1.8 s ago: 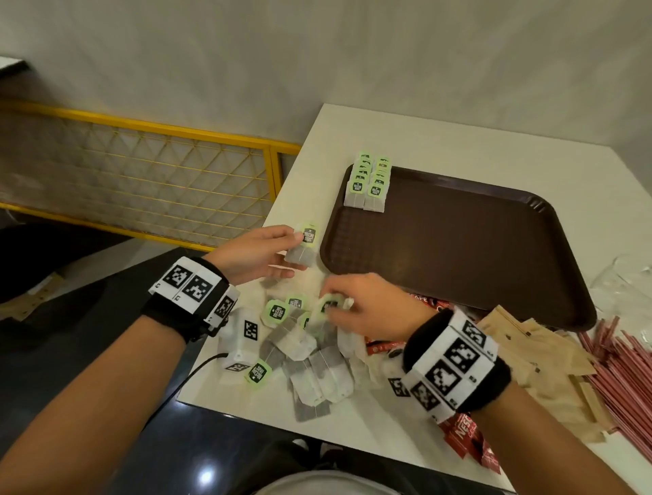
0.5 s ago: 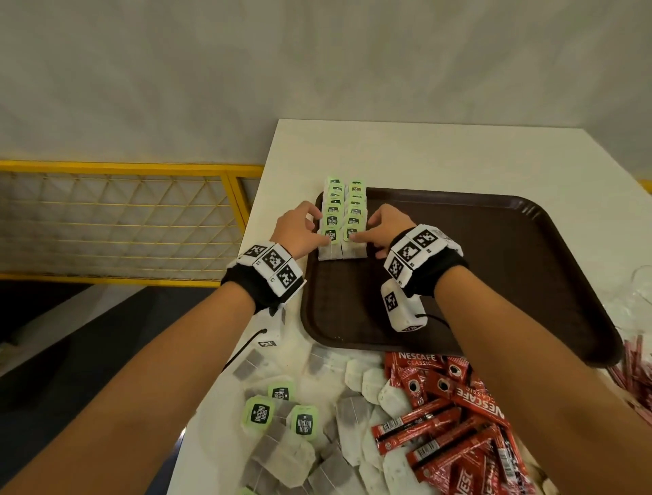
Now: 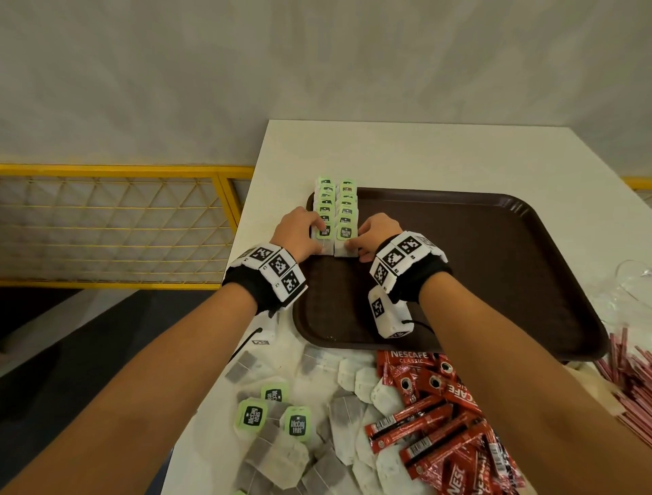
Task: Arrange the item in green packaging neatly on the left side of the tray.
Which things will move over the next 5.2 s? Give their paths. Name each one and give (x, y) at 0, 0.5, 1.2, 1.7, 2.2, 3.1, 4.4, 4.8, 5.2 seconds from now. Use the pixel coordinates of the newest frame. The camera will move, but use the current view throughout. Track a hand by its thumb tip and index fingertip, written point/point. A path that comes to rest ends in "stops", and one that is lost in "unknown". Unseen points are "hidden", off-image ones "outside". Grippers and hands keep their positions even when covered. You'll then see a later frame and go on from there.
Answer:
green-tagged tea bag: (323, 240) (324, 233) (326, 224) (326, 224) (326, 224) (326, 224) hidden hidden hidden
green-tagged tea bag: (345, 240) (344, 232) (349, 225) (349, 225) (349, 225) (349, 225) hidden hidden hidden
green-tagged tea bag: hidden hidden (282, 459) (286, 440) (282, 371) (324, 244) stops
green-tagged tea bag: hidden hidden hidden (312, 437) (349, 338) (349, 246) (347, 242) (341, 238) (347, 241)
left hand: (324, 246)/(323, 228) (324, 239)/(319, 226) outside/(291, 446) (285, 447)/(290, 433) (270, 363)/(280, 337) (320, 236)/(315, 223) (318, 256)/(316, 232) (308, 233)/(301, 220) (252, 411)/(257, 372)
right hand: (343, 245)/(355, 239) (330, 253)/(337, 238) outside/(295, 448) (316, 487)/(299, 428) (336, 365)/(355, 367) (350, 249)/(354, 241) (350, 253)/(357, 245) (319, 256)/(324, 241) (294, 426)/(290, 386)

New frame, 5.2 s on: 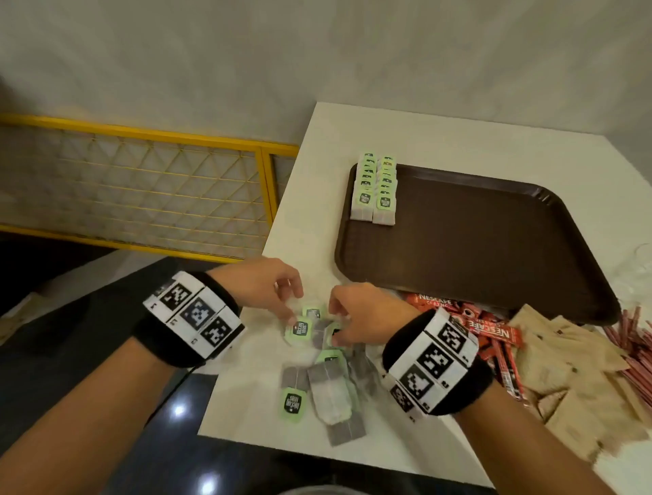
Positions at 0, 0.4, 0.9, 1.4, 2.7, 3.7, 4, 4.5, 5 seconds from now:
green-tagged tea bag: (300, 329) (307, 322) (312, 268) (361, 212) (364, 213) (363, 215) (363, 215) (363, 215) hidden
green-tagged tea bag: (333, 334) (337, 335) (363, 277) (391, 222) (383, 219) (386, 216) (386, 216) (386, 216) hidden
green-tagged tea bag: (313, 313) (313, 313) (313, 313) (313, 313) (313, 313) (321, 315) (320, 318) (336, 250) (360, 222)
green-tagged tea bag: (329, 391) (329, 391) (329, 391) (329, 391) (329, 391) (329, 391) (324, 380) (377, 246) (383, 226)
left hand: (297, 322)/(301, 297) (305, 336)/(313, 309) (320, 272)/(325, 263) (357, 210)/(360, 201) (360, 227)/(360, 203) (319, 328)/(324, 296) (322, 326)/(323, 305) (334, 239)/(342, 221) (358, 212)/(361, 205)
right hand: (332, 339)/(329, 310) (338, 337)/(333, 314) (366, 274)/(366, 269) (392, 218)/(388, 209) (382, 227)/(391, 219) (321, 430)/(305, 365) (321, 393)/(311, 358) (380, 242)/(370, 230) (386, 223)/(390, 214)

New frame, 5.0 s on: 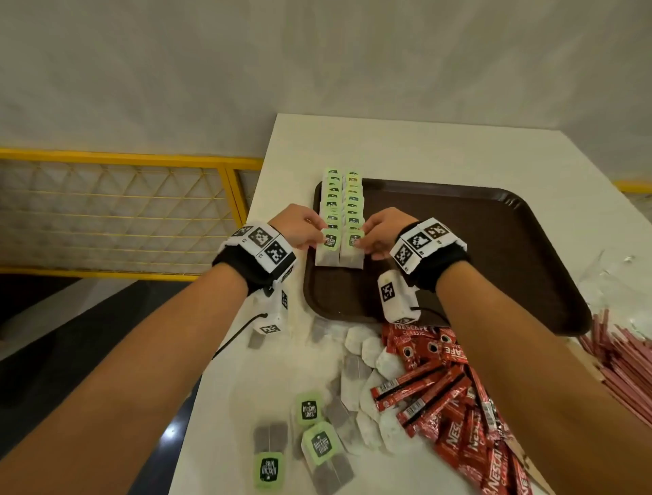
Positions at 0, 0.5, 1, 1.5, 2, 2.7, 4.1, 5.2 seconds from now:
green-tagged tea bag: (268, 336) (268, 336) (268, 336) (268, 336) (272, 336) (287, 290) (329, 257) (330, 255)
green-tagged tea bag: (326, 456) (326, 456) (326, 456) (326, 456) (325, 452) (334, 359) (352, 257) (355, 256)
left hand: (325, 238)/(327, 230) (334, 241)/(324, 222) (328, 258)/(323, 236) (305, 296)/(305, 274) (273, 363)/(284, 321) (282, 284)/(286, 285) (323, 272)/(323, 241) (303, 390)/(301, 357)
right hand: (355, 247)/(358, 238) (353, 245)/(364, 240) (355, 244)/(363, 234) (350, 247)/(357, 233) (317, 474)/(300, 410) (335, 363)/(328, 361) (351, 268)/(363, 256) (313, 385)/(306, 354)

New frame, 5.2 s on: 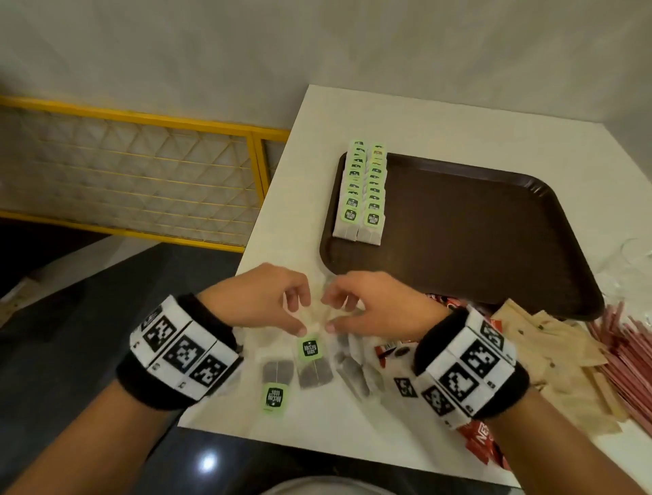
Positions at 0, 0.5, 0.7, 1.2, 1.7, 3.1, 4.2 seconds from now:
green-tagged tea bag: (275, 386) (281, 380) (280, 375) (310, 272) (341, 229) (347, 228) (351, 223)
green-tagged tea bag: (313, 360) (311, 358) (311, 361) (351, 266) (375, 233) (370, 232) (378, 228)
green-tagged tea bag: hidden hidden hidden hidden hidden (362, 302) (351, 320)
left hand: (312, 332)/(313, 305) (288, 396)/(290, 354) (289, 380)/(285, 352) (307, 262)/(303, 260) (339, 227)/(336, 214) (353, 236)/(344, 216) (354, 320)/(357, 306)
right hand: (321, 326)/(318, 301) (304, 373)/(303, 330) (308, 376)/(307, 336) (354, 264)/(360, 262) (379, 234)/(384, 228) (383, 234)/(385, 219) (372, 315)/(368, 293)

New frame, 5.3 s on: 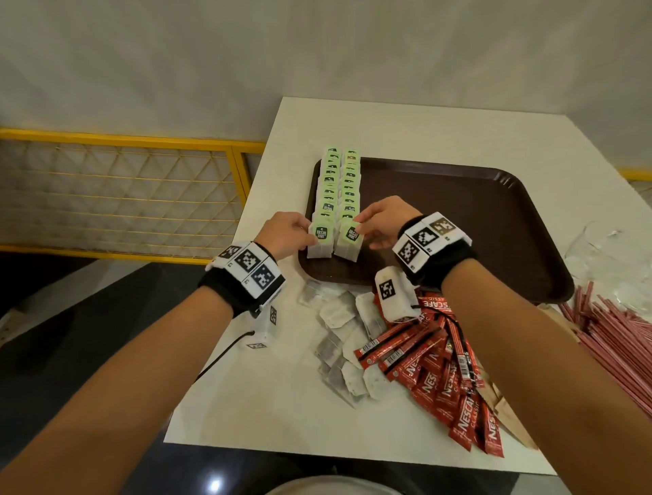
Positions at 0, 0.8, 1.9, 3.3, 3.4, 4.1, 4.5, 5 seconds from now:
green-tagged tea bag: (319, 296) (319, 296) hidden (305, 288) (306, 275) (325, 251) stops
green-tagged tea bag: (339, 310) (339, 310) (339, 310) (347, 264) (349, 253) stops
left hand: (318, 238)/(314, 232) (332, 256)/(324, 226) (322, 285)/(325, 270) (298, 278)/(316, 281) (294, 269)/(309, 273) (317, 248)/(320, 230) (330, 258)/(327, 233) (327, 255)/(319, 232)
right hand: (358, 232)/(354, 226) (348, 247)/(359, 241) (330, 272)/(333, 259) (354, 257)/(346, 247) (356, 244)/(346, 234) (352, 247)/(358, 238) (348, 258)/(358, 255) (342, 265)/(354, 257)

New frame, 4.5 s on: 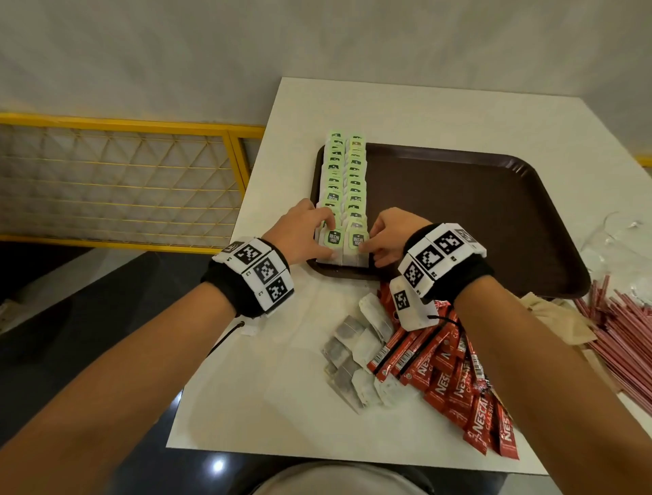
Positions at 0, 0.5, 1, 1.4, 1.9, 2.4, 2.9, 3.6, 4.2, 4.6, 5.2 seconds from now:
green-tagged tea bag: (354, 335) (354, 335) (354, 335) (354, 335) (354, 329) (353, 323) (342, 308) (327, 253) (332, 244) stops
green-tagged tea bag: (375, 315) (375, 315) (375, 315) (375, 315) (375, 315) (374, 305) (378, 267) (360, 249) stops
left hand: (336, 251)/(333, 225) (333, 248)/(323, 224) (340, 246)/(331, 207) (335, 246)/(329, 215) (362, 335)/(357, 321) (375, 344)/(359, 313) (345, 305)/(350, 299) (319, 249)/(331, 248) (325, 242)/(326, 232) (332, 261)/(335, 238) (337, 260)/(332, 236)
right hand: (354, 252)/(365, 249) (348, 260)/(360, 250) (348, 248)/(357, 234) (351, 246)/(363, 226) (356, 302)/(354, 286) (370, 303)/(373, 299) (382, 261)/(370, 249) (365, 241)/(358, 232) (356, 247)/(364, 224) (354, 258)/(363, 238) (351, 249)/(363, 232)

